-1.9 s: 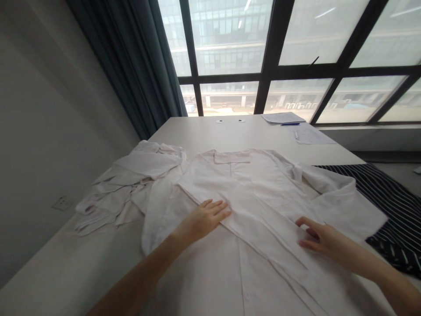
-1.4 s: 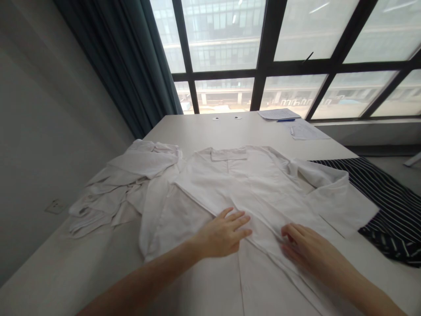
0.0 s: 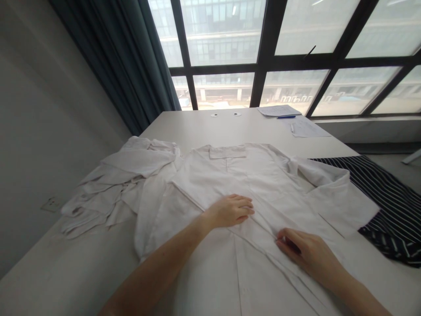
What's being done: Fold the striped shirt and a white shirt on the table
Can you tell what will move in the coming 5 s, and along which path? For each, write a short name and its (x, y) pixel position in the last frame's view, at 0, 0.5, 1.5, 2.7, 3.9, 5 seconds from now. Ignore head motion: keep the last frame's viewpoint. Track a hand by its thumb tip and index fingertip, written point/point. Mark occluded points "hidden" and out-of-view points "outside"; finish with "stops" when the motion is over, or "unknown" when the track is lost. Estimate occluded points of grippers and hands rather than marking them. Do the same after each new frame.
left hand: (249, 216)/(254, 215) (247, 215)/(254, 215) (241, 209)/(243, 212) (239, 220)/(241, 217) (241, 230)/(249, 219) (238, 223)/(245, 211)
right hand: (280, 241)/(280, 244) (284, 242)/(263, 229) (278, 243)/(268, 229) (256, 218)/(257, 221) (257, 215)/(252, 215) (257, 215)/(246, 208)

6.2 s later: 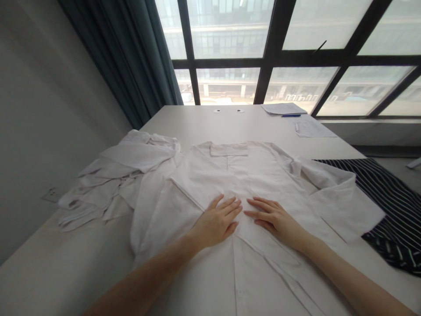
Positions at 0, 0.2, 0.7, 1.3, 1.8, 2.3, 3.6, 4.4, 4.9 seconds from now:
left hand: (238, 223)/(245, 209) (238, 221)/(245, 209) (237, 220)/(242, 203) (227, 206)/(224, 187) (242, 236)/(249, 213) (247, 215)/(249, 194) (230, 194)/(237, 186) (236, 203)/(244, 204) (229, 199)/(242, 203)
right hand: (256, 221)/(244, 213) (257, 224)/(244, 214) (263, 231)/(248, 217) (278, 253)/(259, 236) (281, 254)/(261, 241) unknown

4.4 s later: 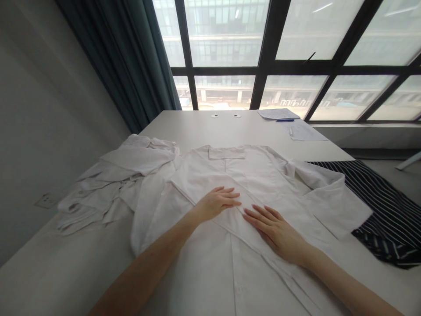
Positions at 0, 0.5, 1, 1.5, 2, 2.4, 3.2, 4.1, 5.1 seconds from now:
left hand: (234, 204)/(242, 205) (228, 200)/(240, 204) (240, 220)/(249, 209) (237, 204)/(243, 195) (229, 214)/(243, 213) (221, 234)/(231, 212) (227, 238)/(230, 234) unknown
right hand: (260, 232)/(243, 217) (272, 259)/(256, 235) (315, 218)/(305, 205) (346, 190)/(339, 184) (242, 276)/(231, 272) (277, 190)/(274, 186) (287, 180)/(284, 168) (298, 184)/(295, 182) (299, 177)/(292, 176)

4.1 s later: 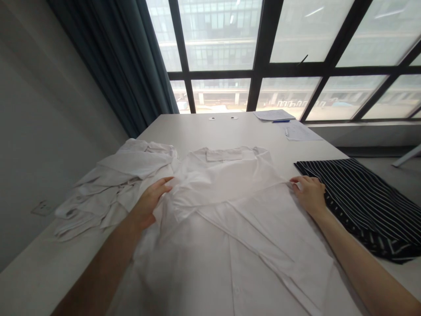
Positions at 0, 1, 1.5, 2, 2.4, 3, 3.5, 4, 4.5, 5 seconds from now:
right hand: (294, 184)/(291, 182) (295, 176)/(288, 175) (256, 168)/(256, 161) (256, 157)/(256, 152) (241, 190)/(237, 180) (242, 240)/(226, 223) (236, 237)/(228, 235) (247, 215)/(239, 201) (238, 210)/(228, 196) (247, 173)/(246, 164)

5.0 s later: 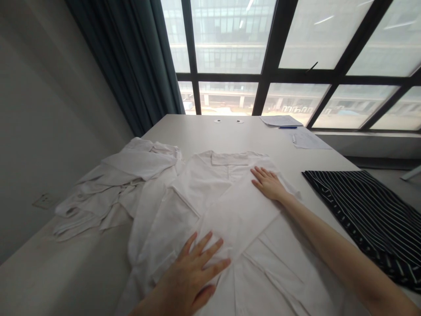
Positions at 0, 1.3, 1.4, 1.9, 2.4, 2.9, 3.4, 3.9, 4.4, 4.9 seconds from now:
left hand: (203, 278)/(231, 264) (228, 213)/(228, 197) (230, 202)/(228, 187) (210, 173)/(202, 163) (207, 168)/(201, 160) (215, 192)/(214, 181) (207, 198)/(213, 189) stops
right hand: (253, 180)/(252, 170) (241, 198)/(241, 185) (241, 199)/(241, 186) (242, 198)/(241, 185) (241, 198)/(241, 185) (242, 198)/(241, 185) (243, 197)/(241, 186) (243, 197)/(240, 186) (266, 184)/(265, 175) (269, 182)/(267, 174)

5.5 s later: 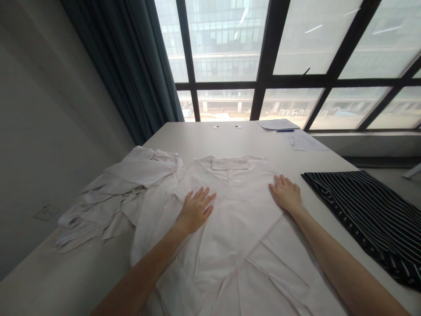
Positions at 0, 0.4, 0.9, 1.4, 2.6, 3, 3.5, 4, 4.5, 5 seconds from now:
white button-up shirt: (232, 235) (232, 235) (232, 235) (233, 238) (234, 243) stops
left hand: (211, 206)/(216, 195) (221, 220)/(225, 203) (221, 224)/(227, 209) (200, 253)/(207, 235) (197, 265)/(204, 258) (196, 264)/(201, 264) (189, 260)/(198, 263) (195, 257)/(195, 266) (189, 260)/(194, 268) (188, 268)/(205, 258)
right hand: (272, 184)/(276, 177) (257, 194)/(256, 183) (270, 193)/(271, 182) (263, 243)/(250, 227) (265, 238)/(256, 236) (264, 244)/(253, 240) (222, 253)/(219, 249) (216, 249)/(216, 249) (230, 241)/(221, 246) (231, 240)/(226, 244)

